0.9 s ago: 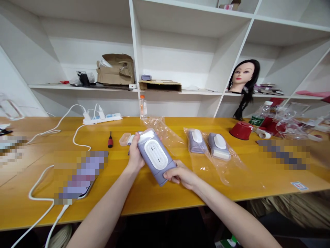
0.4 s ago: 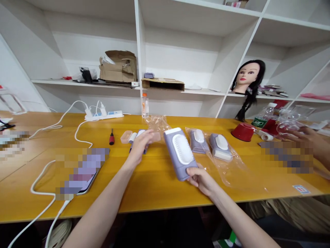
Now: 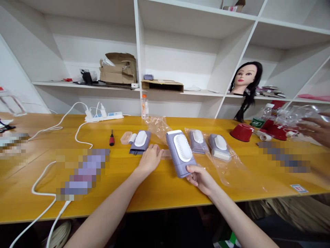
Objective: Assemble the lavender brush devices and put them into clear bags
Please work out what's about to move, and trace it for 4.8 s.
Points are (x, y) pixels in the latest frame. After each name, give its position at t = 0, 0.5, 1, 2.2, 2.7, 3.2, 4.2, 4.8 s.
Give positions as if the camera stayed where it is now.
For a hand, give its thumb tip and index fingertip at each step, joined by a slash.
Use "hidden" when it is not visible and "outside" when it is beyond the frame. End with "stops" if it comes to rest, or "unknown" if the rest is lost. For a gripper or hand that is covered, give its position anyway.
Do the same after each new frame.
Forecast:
lavender brush device: (181, 154) (168, 169) (162, 159) (160, 182) (160, 181) (160, 182) (157, 182) (156, 181)
translucent pink cap: (164, 153) hidden hidden (157, 154) stops
white roller head: (174, 132) (152, 153) (159, 136) (178, 162) (179, 161) (178, 161) (175, 161) (174, 160)
clear plastic bag: (162, 128) (162, 128) (162, 128) (168, 132) (165, 132) (169, 125) (175, 130) (175, 130)
left hand: (162, 149)/(160, 151) (157, 138)/(159, 145) (155, 140)/(161, 142) (170, 156)/(173, 165) (171, 155)/(173, 164) (170, 155)/(171, 166) (168, 155)/(169, 162) (168, 154)/(167, 161)
right hand: (187, 167)/(186, 171) (183, 183)/(181, 180) (167, 179)/(169, 181) (172, 148)/(166, 145) (169, 145)/(165, 135) (169, 142)/(171, 132) (168, 152)/(171, 158) (166, 151)/(169, 157)

